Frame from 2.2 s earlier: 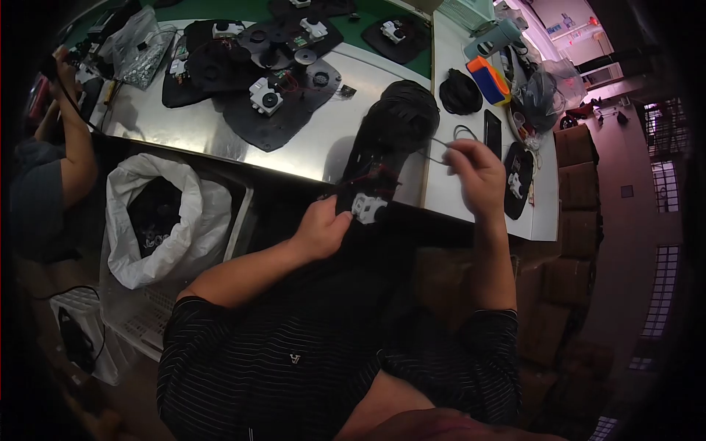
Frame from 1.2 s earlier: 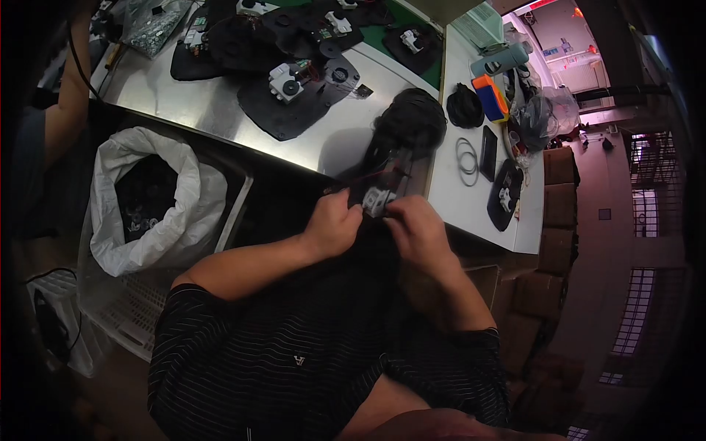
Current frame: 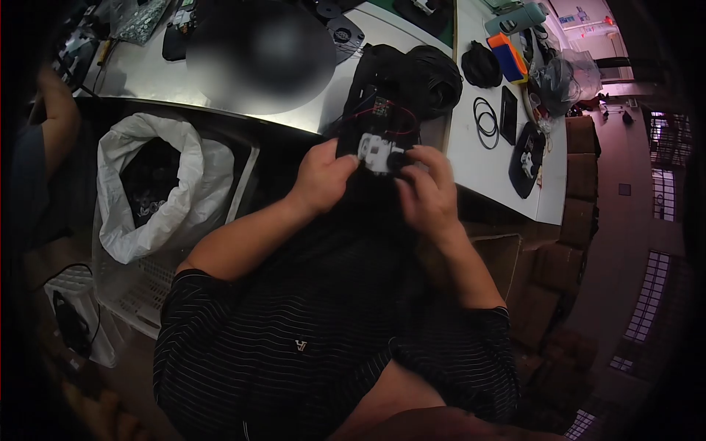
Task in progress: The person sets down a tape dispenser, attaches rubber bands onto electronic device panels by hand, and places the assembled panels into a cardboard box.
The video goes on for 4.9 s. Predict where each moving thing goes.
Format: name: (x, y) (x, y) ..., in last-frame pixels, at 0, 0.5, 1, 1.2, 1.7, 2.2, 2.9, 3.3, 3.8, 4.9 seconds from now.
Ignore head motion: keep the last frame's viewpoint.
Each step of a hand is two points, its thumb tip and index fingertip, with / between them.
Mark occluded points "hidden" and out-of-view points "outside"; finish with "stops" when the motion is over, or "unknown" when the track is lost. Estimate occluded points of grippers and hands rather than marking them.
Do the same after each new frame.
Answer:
black device panel with white motor: (382, 119) (396, 129) (461, 171) (471, 183) (480, 202) (478, 207) (495, 290) (435, 286) (416, 272) hidden
left hand: (351, 159)/(367, 151) (364, 167)/(382, 152) (419, 180)/(427, 176) (453, 174)/(457, 159) (484, 209)/(502, 186) (463, 228)/(481, 215) (458, 212)/(460, 201) (436, 189)/(432, 177) (426, 181)/(421, 170) outside
right hand: (404, 181)/(410, 170) (441, 175)/(460, 153) (473, 198)/(467, 186) (488, 215)/(484, 201) (489, 233)/(487, 215) (487, 234)/(484, 222) (498, 307)/(495, 305) (442, 294)/(440, 294) (429, 260)/(426, 264) (484, 239)/(484, 222)

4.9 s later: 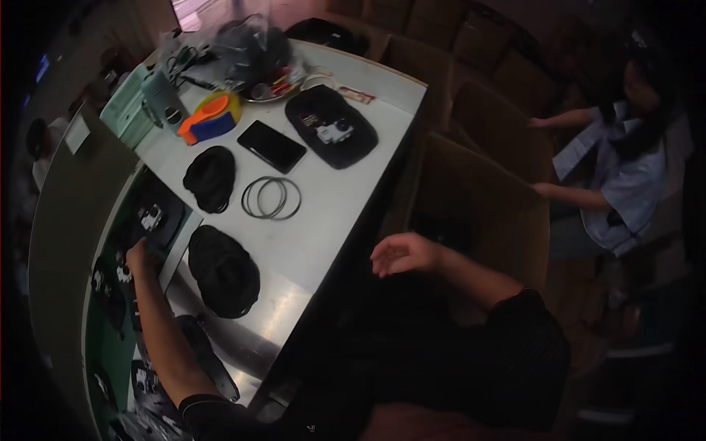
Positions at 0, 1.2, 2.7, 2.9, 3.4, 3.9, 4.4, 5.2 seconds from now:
black device panel with white motor: (157, 217) (123, 246) (291, 363) (306, 363) (301, 363) (292, 356) (287, 353) (278, 349)
left hand: (141, 236)/(146, 242) (118, 266)/(116, 261) (295, 390)/(288, 378) (307, 389)/(298, 376) (319, 386)/(308, 366) (313, 387)/(309, 368) unknown
right hand: (391, 269)/(374, 257) (404, 254)/(394, 245) (241, 400)/(227, 380) (222, 401)/(185, 381) (293, 325)/(283, 320) (294, 211)/(292, 209) (294, 214)/(288, 212) (279, 210)/(280, 209)

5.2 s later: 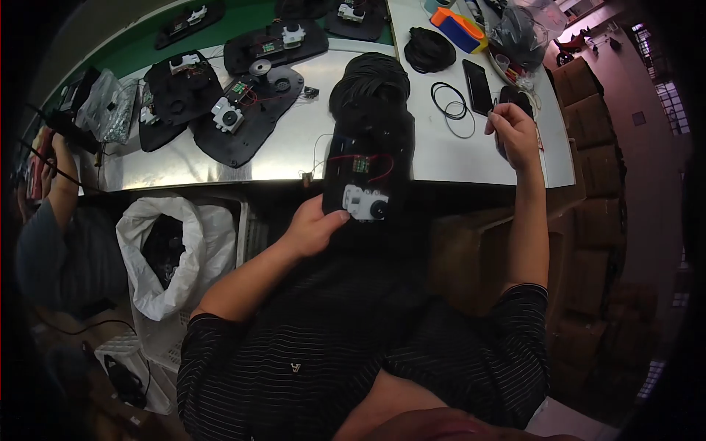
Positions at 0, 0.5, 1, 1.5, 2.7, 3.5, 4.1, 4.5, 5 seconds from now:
black device panel with white motor: (370, 171) (360, 171) (355, 169) (353, 171) (349, 170) (341, 159) (380, 177) (460, 200) (524, 282)
thin black rubber band: (490, 101) (415, 119) (350, 165) (371, 149) (339, 174) hidden hidden hidden hidden
left hand: (344, 215)/(356, 202) (345, 211)/(349, 204) (338, 209)/(340, 205) (338, 214)/(341, 207) (331, 210)/(336, 203) (330, 208)/(338, 204) (345, 218)/(362, 204) (378, 184)/(383, 188) (395, 192)/(396, 194)
right hand: (493, 116)/(491, 116) (440, 122)/(431, 114) (396, 185)/(391, 180) (412, 165)/(411, 159) (370, 216)/(368, 208) (377, 208)/(377, 198) (411, 204)/(403, 191) (482, 232)/(475, 220) (535, 300)/(531, 294)

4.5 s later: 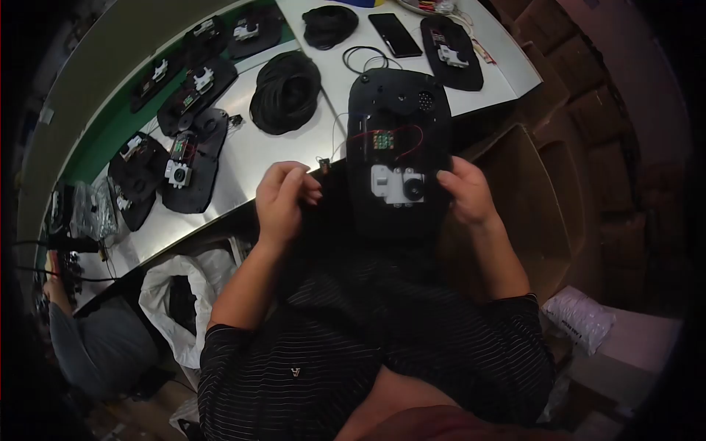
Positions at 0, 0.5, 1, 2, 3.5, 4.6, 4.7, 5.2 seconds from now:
black device panel with white motor: (398, 151) (531, 206) (480, 237) hidden hidden hidden hidden hidden
black device panel with white motor and pulley: (254, 31) (254, 31) (254, 31) (254, 31) (239, 66) (293, 152) (288, 137) (289, 167)
left hand: (301, 174)/(311, 175) (335, 173)/(340, 174) (312, 187)/(314, 188) (283, 92)/(284, 92) (213, 115)/(219, 95) (290, 203)/(294, 191) (287, 199)/(290, 187) (286, 215)/(289, 194)
right hand: (436, 173)/(424, 164) (550, 220)/(544, 216) (498, 246)/(497, 247) (498, 197)/(497, 195) (391, 100)/(387, 82) (260, 183)/(261, 168) (226, 208)/(225, 189) (301, 140)/(294, 126)

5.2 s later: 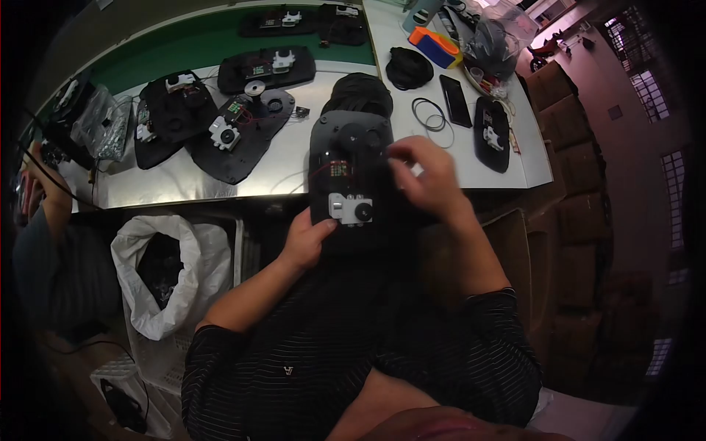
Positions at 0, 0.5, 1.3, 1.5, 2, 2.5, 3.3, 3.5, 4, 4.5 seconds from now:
black device panel with white motor and pulley: (351, 180) (365, 181) (360, 177) (356, 178) (342, 177) (342, 174) (344, 177) stops
thin black rubber band: (439, 131) (438, 128) (437, 145) (420, 128) (378, 158) (368, 170) hidden hidden hidden hidden
left hand: (334, 221)/(344, 204) (340, 221)/(351, 202) (349, 217)/(354, 204) (348, 217)/(352, 206) (340, 215)/(341, 206) (339, 216)/(341, 204) (339, 212)/(348, 204) (340, 213)/(348, 206) (340, 218)/(345, 209) (333, 217)/(342, 202)
right hand: (395, 165)/(396, 151) (449, 143)/(447, 143) (457, 144)/(452, 138) (446, 129)/(441, 125) (396, 184)/(393, 181) (365, 215)/(364, 207) (375, 218)/(375, 212) (377, 219)/(377, 213) (384, 217)/(385, 208) (394, 210)/(393, 193)

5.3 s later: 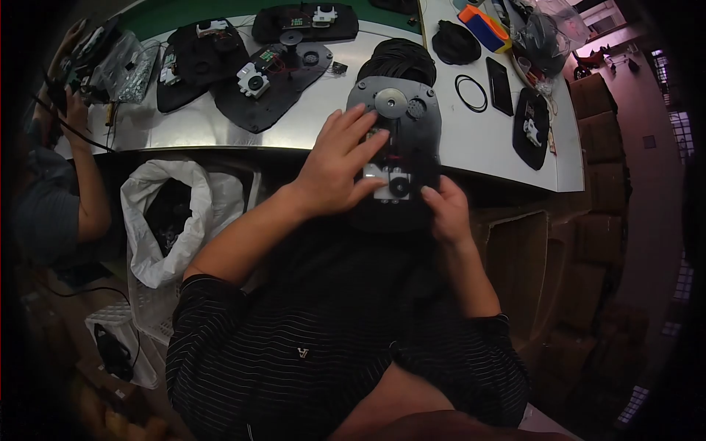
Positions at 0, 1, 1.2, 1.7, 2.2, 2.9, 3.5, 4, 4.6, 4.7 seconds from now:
black device panel with white motor and pulley: (395, 152) (396, 159) (399, 161) (435, 177) (438, 173) (465, 180) (506, 206) (543, 234) (549, 262) (546, 263)
left hand: (381, 182)/(382, 133) (385, 209)/(399, 167) (387, 210)/(401, 172) (406, 188)/(413, 154) (400, 167)/(407, 136) (436, 177)/(446, 150) (484, 202)/(498, 181) (496, 210)/(510, 193) (485, 201)/(494, 185) (479, 199)/(488, 183)
right hand: (424, 189)/(416, 175) (429, 192)/(421, 178) (433, 193)/(422, 178) (451, 203)/(433, 189) (459, 204)/(446, 189) (484, 223)/(480, 207) (512, 247)/(513, 236) (540, 271)/(543, 261) (542, 290)/(545, 281) (538, 290)/(541, 282)

